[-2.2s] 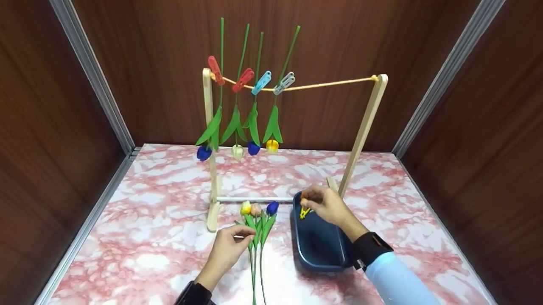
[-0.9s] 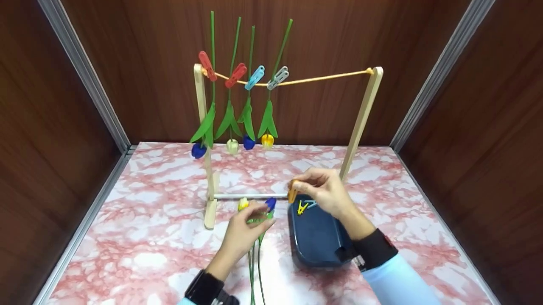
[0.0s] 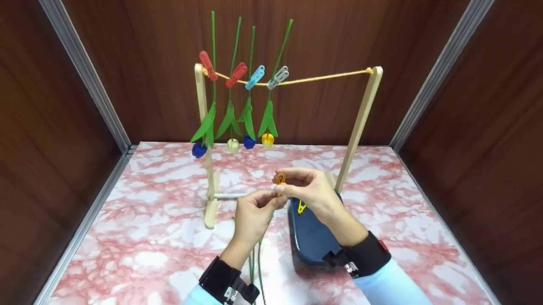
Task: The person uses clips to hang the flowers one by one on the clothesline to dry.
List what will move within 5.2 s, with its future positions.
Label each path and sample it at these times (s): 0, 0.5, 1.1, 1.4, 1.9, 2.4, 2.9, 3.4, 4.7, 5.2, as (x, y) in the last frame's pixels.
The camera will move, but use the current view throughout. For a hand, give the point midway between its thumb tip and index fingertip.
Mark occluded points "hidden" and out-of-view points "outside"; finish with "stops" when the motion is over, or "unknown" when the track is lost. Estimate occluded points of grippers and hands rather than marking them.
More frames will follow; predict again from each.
orange clothespin: (280, 183) (282, 187) (303, 174) (305, 176) (305, 186) (306, 187) (309, 180) (311, 180) (333, 128) (334, 85)
yellow tulip: (249, 231) (249, 231) (249, 231) (249, 231) (249, 231) (250, 233) (244, 213) (241, 208) (301, 125) (299, 111)
left hand: (289, 192) (291, 188) (256, 212) (247, 237) (254, 247) (256, 242) (248, 211) (244, 201) (302, 116) (301, 104)
right hand: (281, 177) (283, 175) (306, 158) (307, 161) (307, 172) (309, 172) (314, 166) (317, 165) (343, 112) (345, 67)

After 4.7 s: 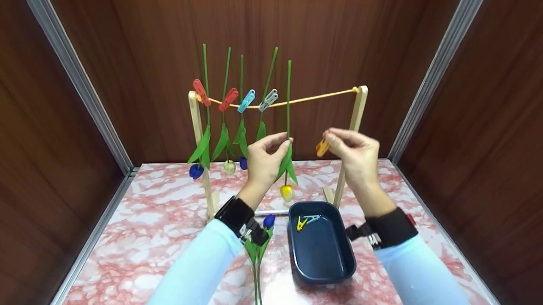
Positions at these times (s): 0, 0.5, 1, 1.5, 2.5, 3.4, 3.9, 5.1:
orange clothespin: (322, 147) (321, 106) (305, 87) (290, 93) (286, 100) stops
yellow tulip: (288, 146) (287, 133) (285, 130) (284, 128) stops
left hand: (293, 135) (292, 124) (290, 120) (288, 118) (286, 116) (254, 154) (244, 171) (270, 224)
right hand: (332, 131) (331, 89) (314, 68) (296, 74) (294, 83) (297, 82) (325, 126) (305, 215)

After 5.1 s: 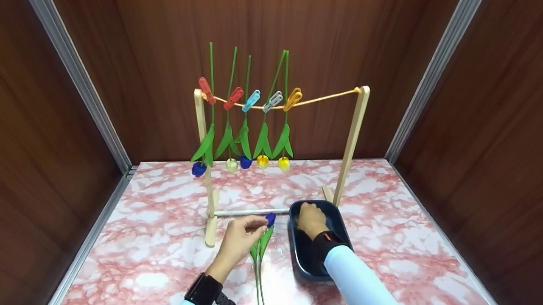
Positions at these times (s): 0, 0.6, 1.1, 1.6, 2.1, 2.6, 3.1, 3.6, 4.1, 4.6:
yellow clothespin: hidden (298, 225) (302, 225) (298, 206) (287, 207) (283, 208) (283, 200) (282, 200) (282, 203) (299, 204)
left hand: (272, 222) (273, 230) (275, 232) (280, 224) (285, 214) (286, 211) (288, 205) (288, 205) (287, 203) (259, 238)
right hand: (305, 214) (308, 219) (310, 225) (301, 200) (289, 206) (284, 208) (284, 193) (284, 194) (284, 191) (302, 190)

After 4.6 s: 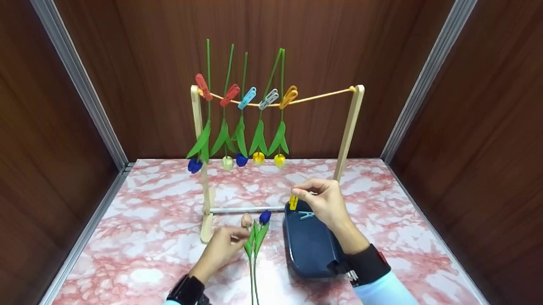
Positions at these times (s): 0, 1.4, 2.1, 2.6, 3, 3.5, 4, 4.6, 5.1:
yellow clothespin: (294, 201) (300, 211) (302, 210) (304, 198) (315, 177) (326, 123) (318, 85) (307, 93) (305, 98)
pink tulip: (249, 252) (245, 242) (240, 220) (259, 199) (282, 173) (299, 137) (302, 126) stops
left hand: (254, 235) (252, 256) (245, 216) (265, 192) (288, 165) (306, 132) (308, 118) stops
right hand: (296, 187) (304, 198) (307, 197) (309, 185) (321, 163) (335, 108) (327, 70) (315, 78) (310, 82)

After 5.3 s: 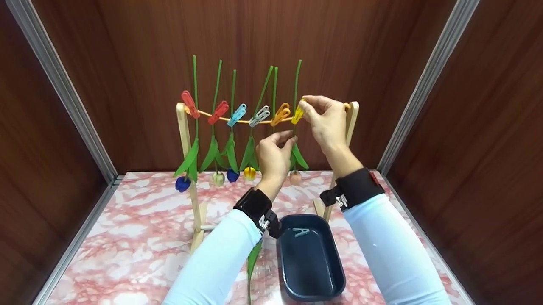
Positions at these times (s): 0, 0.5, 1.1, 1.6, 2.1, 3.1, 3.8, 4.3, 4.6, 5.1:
pale blue clothespin: (301, 231) (301, 231) (301, 231) (301, 231) (301, 231) hidden hidden (287, 226) (280, 219) (272, 222)
left hand: (299, 132) (289, 140) (260, 159) (238, 198) (246, 228) (251, 239) (250, 240) (259, 234) (267, 228) (277, 224)
right hand: (304, 98) (305, 99) (321, 109) (331, 184) (312, 217) (304, 231) (300, 240) (290, 219) (284, 212) (275, 215)

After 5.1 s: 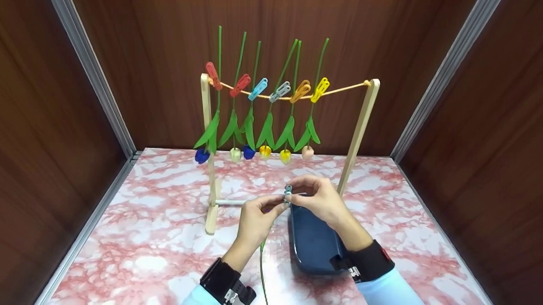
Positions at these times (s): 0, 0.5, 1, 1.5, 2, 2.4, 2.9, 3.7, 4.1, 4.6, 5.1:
pale blue clothespin: (288, 195) (289, 189) (293, 192) (302, 190) (304, 200) (304, 202) (313, 196) (356, 122) (368, 85) (353, 76) (342, 85)
dark blue tulip: (262, 245) (262, 245) (262, 245) (262, 245) (263, 243) (263, 241) (269, 238) (320, 153) (335, 128) (336, 119) (336, 118)
left hand: (292, 197) (295, 192) (299, 193) (281, 201) (267, 247) (270, 254) (276, 243) (325, 144) (341, 119) (341, 110) (342, 110)
right hand: (291, 189) (290, 183) (294, 180) (305, 174) (307, 183) (308, 186) (315, 181) (361, 105) (373, 67) (357, 61) (345, 71)

